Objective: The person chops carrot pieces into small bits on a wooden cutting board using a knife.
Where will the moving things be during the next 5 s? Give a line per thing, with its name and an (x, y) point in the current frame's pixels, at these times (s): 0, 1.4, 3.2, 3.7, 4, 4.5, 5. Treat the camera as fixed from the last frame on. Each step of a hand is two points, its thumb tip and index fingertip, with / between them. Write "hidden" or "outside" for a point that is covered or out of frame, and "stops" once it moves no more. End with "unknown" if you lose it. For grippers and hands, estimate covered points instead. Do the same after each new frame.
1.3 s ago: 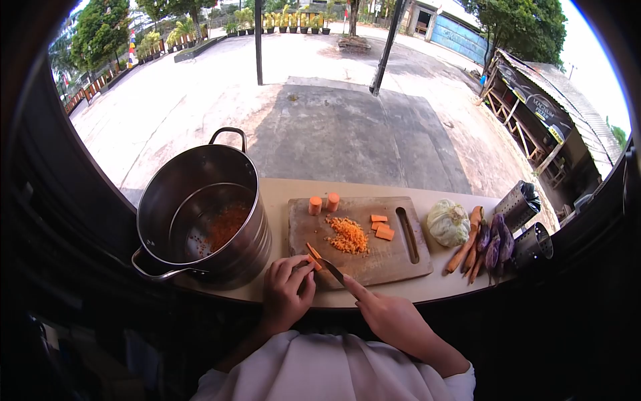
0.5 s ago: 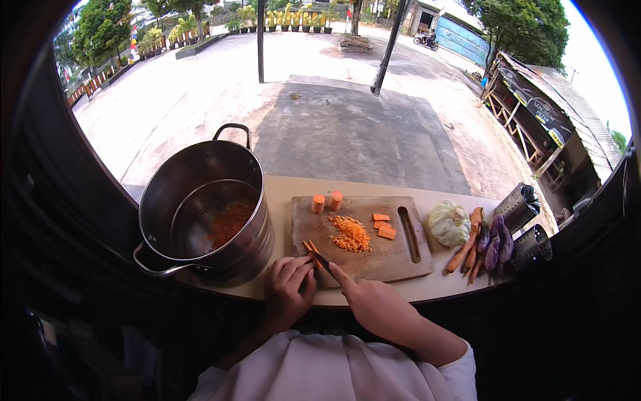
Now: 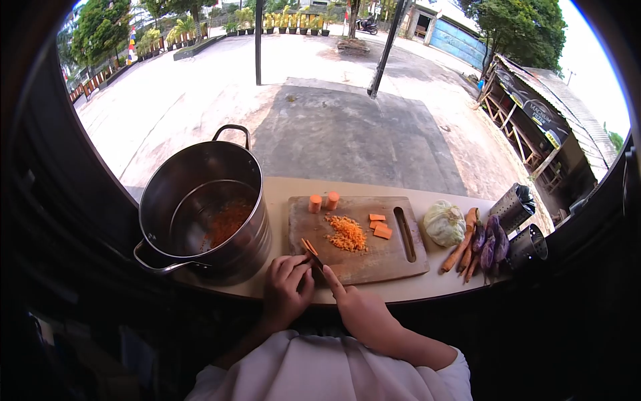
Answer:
kitchen knife: (319, 265) (316, 265) (311, 262) (311, 262) (308, 257) (311, 267) (320, 273)
right hand: (348, 309)/(332, 265) (349, 302)/(329, 263) (342, 298)/(321, 258) (346, 299)/(322, 255) (345, 295)/(319, 252) (339, 299)/(313, 260) (342, 291)/(322, 261)

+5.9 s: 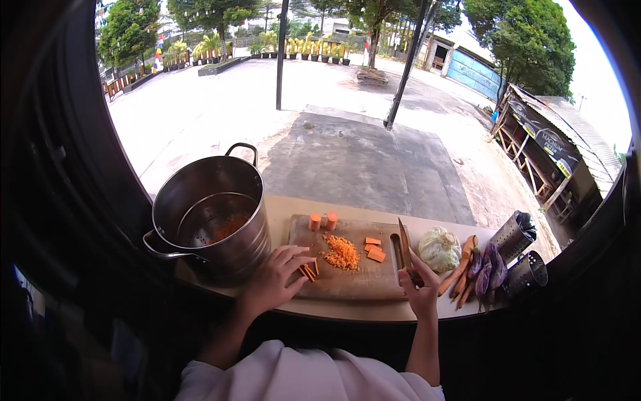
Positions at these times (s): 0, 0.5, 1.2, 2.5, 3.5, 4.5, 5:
kitchen knife: (407, 249) (408, 256) (405, 259) (353, 287) (337, 286) stops
left hand: (306, 280)/(313, 259) (312, 270)/(311, 264) (308, 261)/(305, 256) (315, 282)/(316, 272) (314, 281)/(315, 275) stops
right hand: (399, 273)/(407, 249) (404, 277)/(410, 257) (401, 279)/(406, 260) (365, 310)/(362, 283) (351, 315)/(346, 285) stops

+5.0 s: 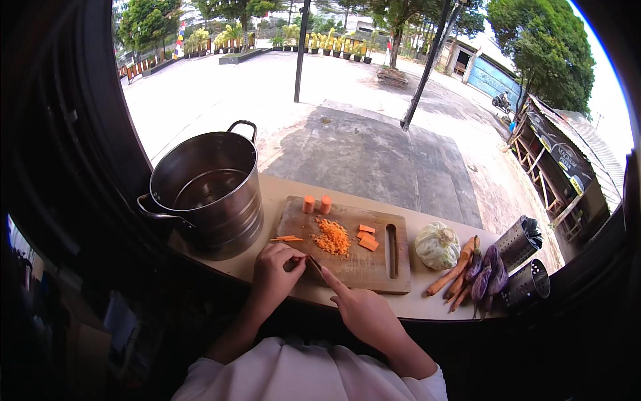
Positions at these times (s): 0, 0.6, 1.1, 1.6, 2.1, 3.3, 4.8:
kitchen knife: (319, 269) (318, 269) (314, 265) (316, 269) (315, 265) (307, 264) (304, 265)

